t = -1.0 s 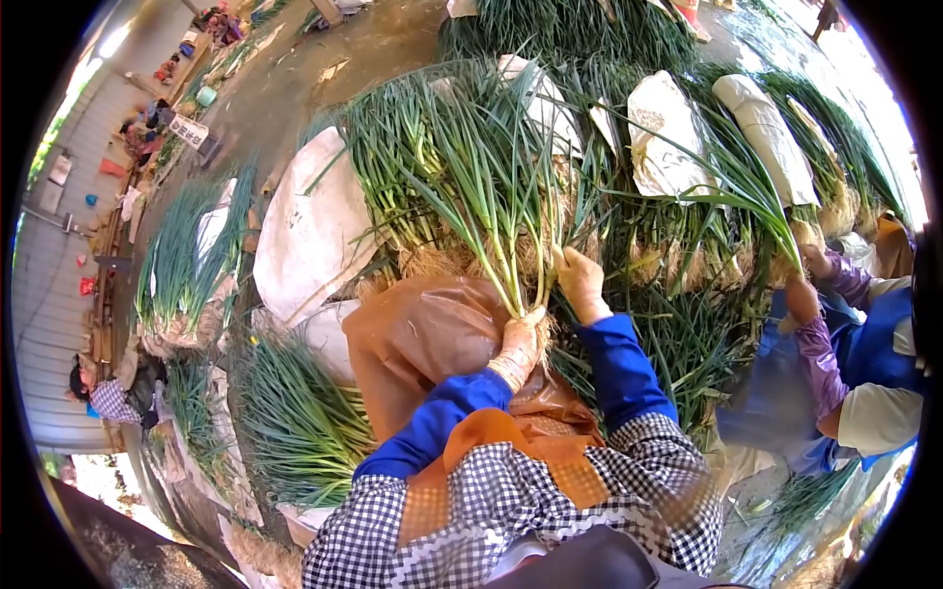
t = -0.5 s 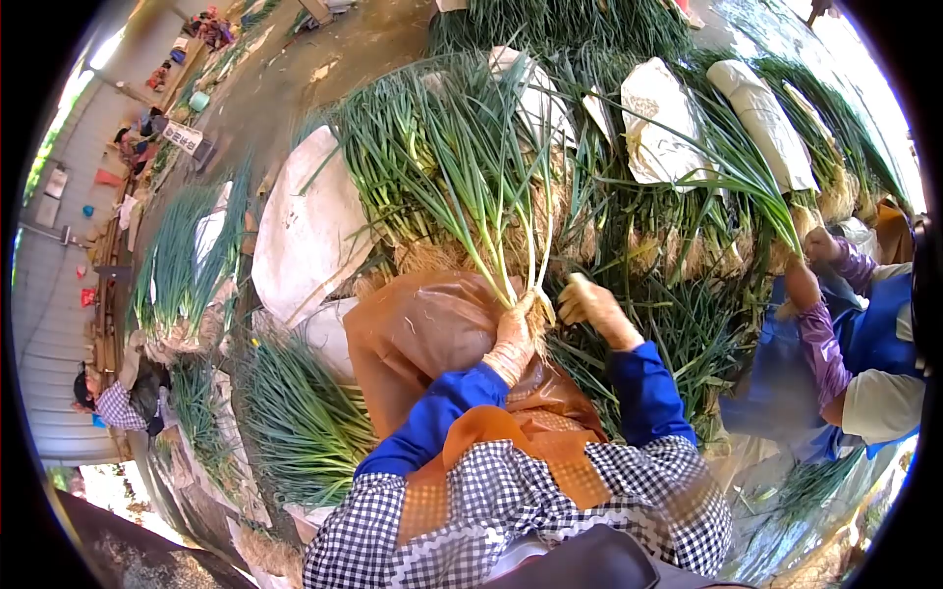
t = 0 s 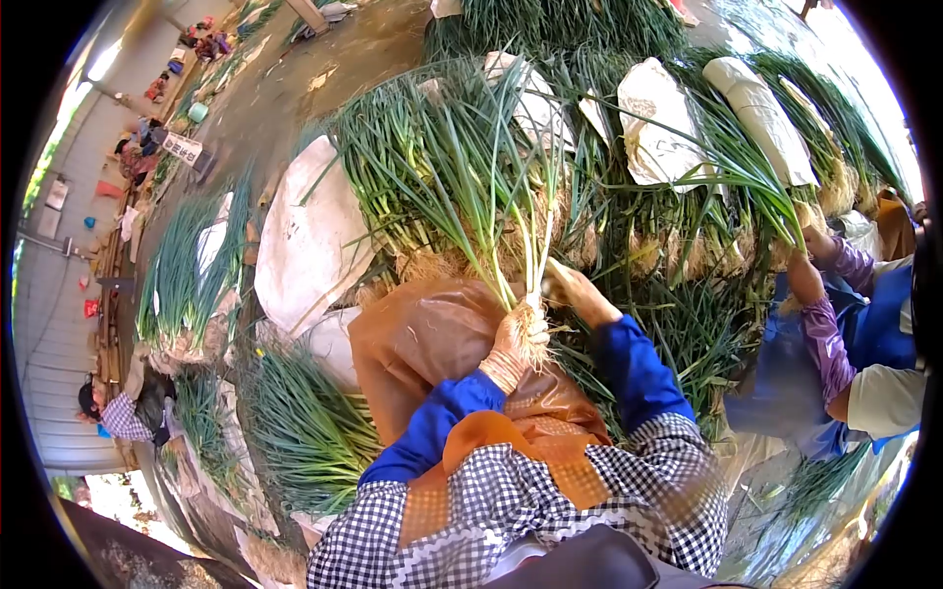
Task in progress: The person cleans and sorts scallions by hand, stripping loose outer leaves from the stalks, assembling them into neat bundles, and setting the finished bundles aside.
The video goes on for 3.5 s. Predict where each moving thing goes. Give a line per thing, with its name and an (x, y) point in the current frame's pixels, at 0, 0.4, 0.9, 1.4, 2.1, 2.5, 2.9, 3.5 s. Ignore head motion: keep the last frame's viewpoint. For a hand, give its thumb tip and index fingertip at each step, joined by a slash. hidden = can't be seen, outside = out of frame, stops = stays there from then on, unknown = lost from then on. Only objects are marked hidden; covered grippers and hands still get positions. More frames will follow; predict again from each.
bunch of scallions: (500, 209) (482, 213) (481, 213) (478, 210) (435, 199) (468, 214) stops
single scallion: hidden hidden hidden hidden (548, 188) (524, 203) stops
left hand: (527, 299)/(532, 301) (528, 298)/(533, 293) (534, 299)/(540, 300) (523, 300)/(529, 288) (490, 271)/(489, 270) (538, 293)/(538, 288) (544, 308)/(541, 303) (527, 298)/(538, 302)
right hand: (553, 278)/(544, 279) (570, 266)/(566, 279) (538, 266)/(530, 270) (529, 226)/(521, 225) (589, 251)/(588, 251) (611, 302)/(616, 309) (525, 258)/(541, 267) (540, 241)/(534, 250)

